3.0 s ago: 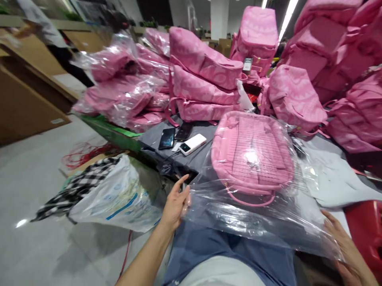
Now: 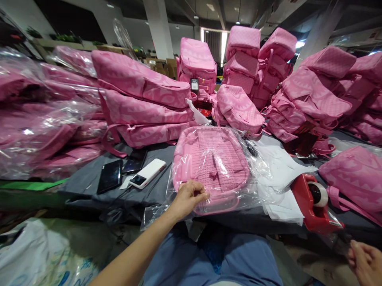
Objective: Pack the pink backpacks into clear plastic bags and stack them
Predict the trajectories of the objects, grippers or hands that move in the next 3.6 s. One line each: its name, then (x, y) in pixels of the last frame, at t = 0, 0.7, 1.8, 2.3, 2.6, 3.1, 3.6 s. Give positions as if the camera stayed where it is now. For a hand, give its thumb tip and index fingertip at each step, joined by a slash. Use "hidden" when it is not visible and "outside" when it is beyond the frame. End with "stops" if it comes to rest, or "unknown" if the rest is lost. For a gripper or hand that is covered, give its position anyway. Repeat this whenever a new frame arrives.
pink backpack in clear plastic bag: (212, 165) (205, 166) (210, 163) (211, 163) (211, 163) (197, 161) (195, 156)
left hand: (208, 194)/(202, 200) (209, 193)/(201, 199) (189, 189)/(186, 194) stops
right hand: (339, 235)/(346, 246) (227, 186)/(232, 181) unknown

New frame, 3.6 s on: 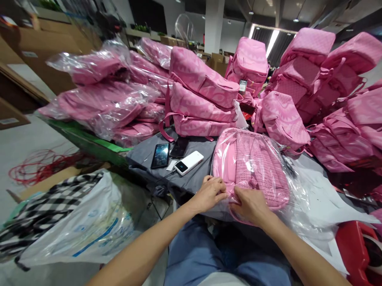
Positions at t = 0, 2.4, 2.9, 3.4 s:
pink backpack in clear plastic bag: (249, 169) (172, 48) stops
pink patterned backpack: (203, 77) (207, 78) (225, 123) (255, 198)
right hand: (233, 202)/(238, 200) (213, 92)/(216, 90) unknown

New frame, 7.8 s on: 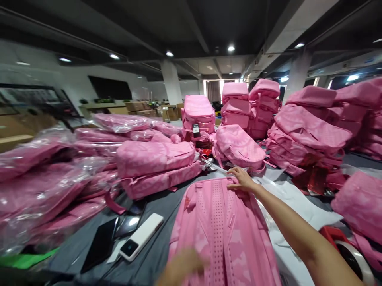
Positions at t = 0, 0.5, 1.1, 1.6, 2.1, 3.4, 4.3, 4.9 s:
pink patterned backpack: (220, 234) (220, 218) (218, 245) (217, 237) (210, 230) (203, 216) (204, 227) (206, 239)
left hand: (197, 246)/(203, 227) (206, 191)/(205, 183) (206, 202)/(208, 203) (228, 209)/(219, 194) (219, 212)/(213, 194) (214, 194)/(216, 186) (220, 238)/(219, 244) (214, 226)/(215, 232)
right hand: (227, 186)/(227, 175) (230, 193)/(227, 183) (229, 195)/(227, 194) (229, 191)/(225, 186) (222, 186)/(223, 181) (197, 203)/(193, 198) (213, 205)/(207, 204) outside

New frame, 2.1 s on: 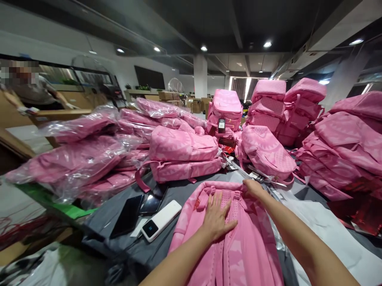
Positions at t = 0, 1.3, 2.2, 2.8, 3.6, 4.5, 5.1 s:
pink patterned backpack: (227, 238) (221, 219) (223, 235) (223, 249) (221, 270) (219, 267) (228, 271)
left hand: (238, 220)/(232, 198) (233, 198)/(235, 189) (237, 251)/(235, 257) (232, 235)/(231, 242) outside/(154, 274) outside (213, 259)/(206, 256)
right hand: (242, 191)/(243, 185) (216, 204)/(213, 197) (235, 212)/(227, 208) outside (233, 222)/(231, 210) (233, 223)/(231, 210) (231, 228)/(231, 213)

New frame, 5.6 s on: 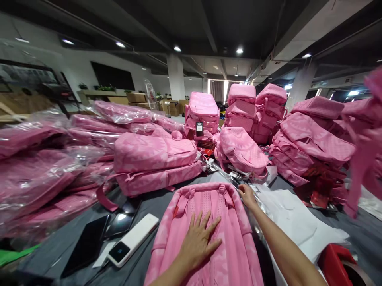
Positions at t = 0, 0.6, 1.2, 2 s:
pink patterned backpack: (206, 242) (202, 237) (203, 281) (203, 281)
clear plastic bag: (251, 192) (243, 179) (233, 221) (244, 224)
left hand: (220, 241)/(219, 219) (221, 241)/(220, 217) (198, 202)/(214, 208) (211, 246)/(198, 265)
right hand: (237, 189)/(236, 191) (248, 156)/(250, 162) (266, 212)/(271, 218) (274, 248)/(274, 252)

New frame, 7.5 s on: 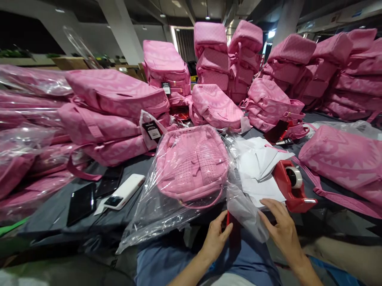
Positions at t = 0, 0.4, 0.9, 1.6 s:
translucent white paper sleeve: (247, 213) (237, 200) (238, 233) (243, 233)
left hand: (235, 222)/(236, 210) (229, 211)/(239, 205) (238, 221)/(244, 219) (232, 224)/(247, 222)
right hand: (257, 211)/(255, 202) (247, 226)/(239, 205) (261, 238)/(250, 217) (237, 175)/(229, 170)

